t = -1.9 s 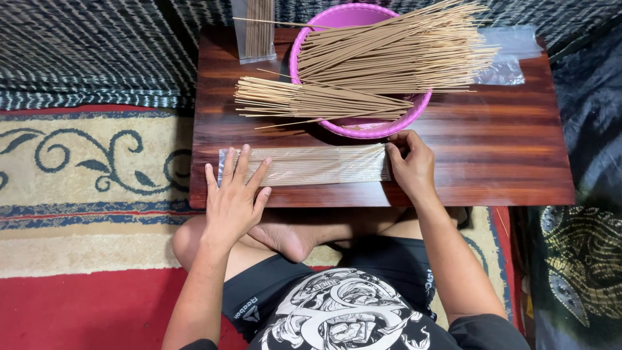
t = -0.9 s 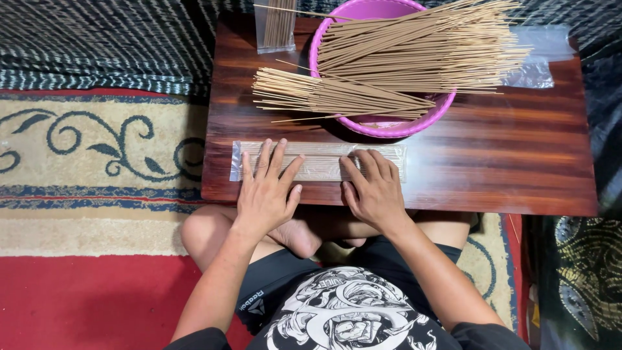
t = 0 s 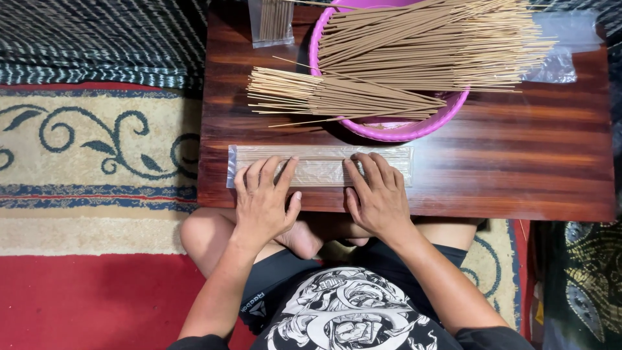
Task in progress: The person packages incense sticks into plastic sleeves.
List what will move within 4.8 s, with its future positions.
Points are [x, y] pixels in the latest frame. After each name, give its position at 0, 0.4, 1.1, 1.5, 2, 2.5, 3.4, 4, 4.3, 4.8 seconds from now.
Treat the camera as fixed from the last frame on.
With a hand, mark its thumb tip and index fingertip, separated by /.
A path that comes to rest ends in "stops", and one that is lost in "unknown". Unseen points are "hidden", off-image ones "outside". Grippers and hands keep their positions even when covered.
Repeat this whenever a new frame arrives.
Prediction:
clear plastic sleeve filled with incense sticks: [320, 166] [319, 164] [319, 164] [319, 164] [318, 164] [317, 164] [315, 166] [317, 167] [335, 171] [367, 176]
left hand: [297, 194]/[296, 159] [297, 187]/[295, 155] [298, 191]/[300, 157] [297, 191]/[300, 157] [302, 198]/[306, 163] [288, 198]/[295, 166] [276, 197]/[275, 163] [286, 197]/[285, 162] [305, 205]/[303, 168] [334, 207]/[336, 171]
right hand: [348, 189]/[345, 161] [346, 187]/[345, 157] [342, 194]/[345, 157] [339, 202]/[335, 166] [334, 196]/[329, 160] [322, 198]/[314, 161] [300, 205]/[295, 162] [305, 200]/[295, 161] [325, 209]/[315, 171] [369, 211]/[366, 173]

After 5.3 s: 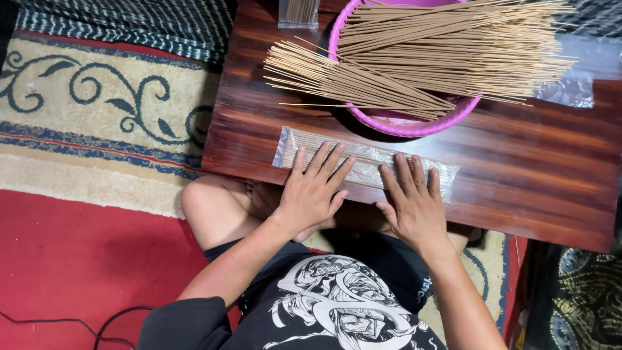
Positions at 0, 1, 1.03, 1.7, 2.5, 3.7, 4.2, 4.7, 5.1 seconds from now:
clear plastic sleeve filled with incense sticks: [365, 164] [363, 163] [362, 162] [364, 167] [349, 157] stops
small bundle of incense sticks: [357, 86] [357, 86] [357, 86] [357, 86] [357, 86] [357, 86] [355, 82] [418, 11] outside
left hand: [348, 191]/[355, 157] [350, 191]/[357, 157] [350, 191]/[357, 157] [349, 193]/[355, 159] [335, 185]/[343, 153] [333, 159]/[344, 138] [321, 63]/[346, 37] [340, 11]/outside [315, 73]/[303, 9]
right hand: [374, 204]/[382, 166] [394, 202]/[425, 170] [389, 203]/[418, 170] [387, 209]/[409, 180] [342, 194]/[359, 155] [421, 166]/[438, 140] [367, 110]/[360, 58] [409, 48]/[414, 38] outside

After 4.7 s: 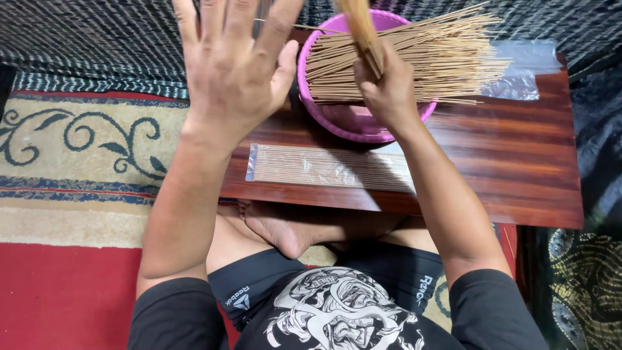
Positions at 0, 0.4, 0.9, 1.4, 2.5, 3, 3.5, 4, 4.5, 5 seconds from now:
small bundle of incense sticks: [363, 34] [274, 28] [242, 30] [238, 30] [241, 20] [244, 32] [237, 42] [256, 23] [242, 28] [249, 29]
left hand: [291, 40]/outside [284, 94]/[266, 43] [269, 101]/[264, 96] [270, 93]/[264, 82] [258, 78]/[245, 64] [273, 95]/[262, 80] [275, 108]/[267, 106] [271, 91]/[259, 83] [278, 95]/[270, 88] [278, 98]/[271, 81]
right hand: [360, 64]/[363, 56] [243, 31]/[249, 27] [205, 59]/[213, 46] [201, 57]/[204, 36] [200, 8]/[216, 19] [203, 60]/[207, 40] [206, 79]/[198, 43] [213, 62]/[222, 54] [209, 70]/[216, 55] [208, 72]/[211, 50]

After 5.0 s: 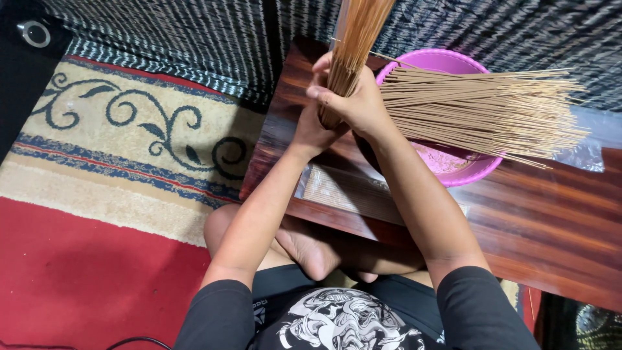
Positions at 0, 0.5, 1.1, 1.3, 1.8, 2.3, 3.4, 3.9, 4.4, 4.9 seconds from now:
small bundle of incense sticks: [350, 55] [351, 58] [345, 56] [336, 53] [346, 60] [353, 57] [410, 106] [385, 129] [396, 132] [403, 135]
left hand: [348, 121]/[343, 103] [350, 122]/[341, 110] [347, 125]/[339, 111] [344, 121]/[334, 109] [348, 127]/[341, 114] [349, 123]/[342, 118] [303, 92]/[315, 97] [331, 81]/[341, 79] [371, 142]/[385, 131] [384, 149]/[386, 136]
right hand: [308, 92]/[316, 72] [308, 88]/[315, 88] [306, 83]/[318, 88] [299, 90]/[311, 89] [306, 92]/[316, 82] [311, 81]/[323, 81] [397, 120]/[408, 116] [359, 140]/[373, 113] [438, 164]/[440, 156] [504, 212]/[501, 210]

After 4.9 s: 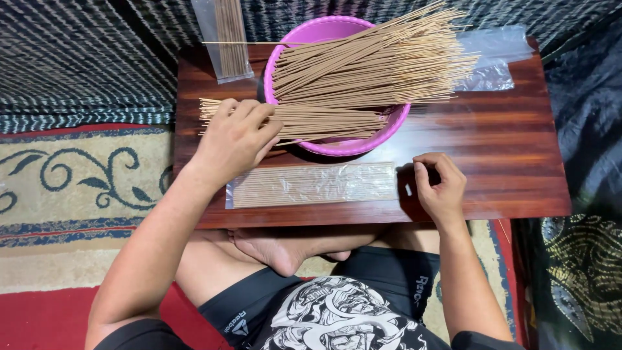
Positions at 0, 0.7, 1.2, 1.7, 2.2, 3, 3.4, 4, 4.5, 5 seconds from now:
left hand: [281, 140]/[278, 127] [279, 130]/[269, 129] [277, 131]/[271, 124] [276, 124]/[268, 120] [274, 125]/[266, 119] [268, 131]/[260, 125] [276, 139]/[271, 129] [282, 126]/[276, 118] [297, 138]/[291, 128] [300, 138]/[309, 123]
right hand: [419, 162]/[415, 161] [392, 126]/[391, 116] [402, 121]/[399, 110] [401, 131]/[401, 112] [404, 141]/[407, 128] [441, 131]/[440, 127] [419, 142]/[415, 138] [414, 144]/[409, 139] stops

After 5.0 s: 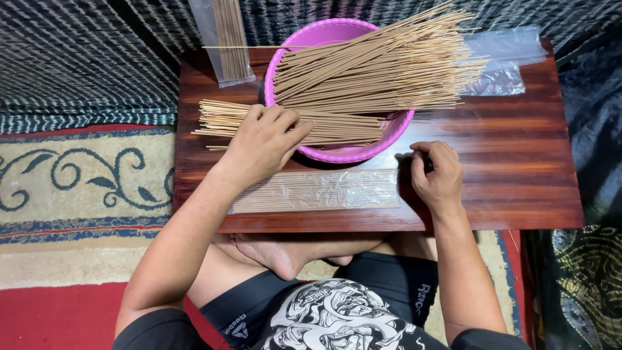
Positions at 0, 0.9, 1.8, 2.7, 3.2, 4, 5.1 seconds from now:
single incense stick: hidden hidden [432, 168] [370, 200] [359, 206] [335, 220] [331, 212]
left hand: [298, 145]/[307, 130] [298, 145]/[301, 142] [345, 218]/[350, 220] [296, 247]/[297, 244] [295, 253]/[294, 250] [284, 254]/[275, 248] [286, 248]/[294, 250]
right hand: [416, 152]/[411, 148] [414, 152]/[410, 149] [423, 169]/[420, 162] [362, 201]/[357, 197] [344, 210]/[339, 206] [350, 209]/[349, 205] [395, 163]/[391, 163]

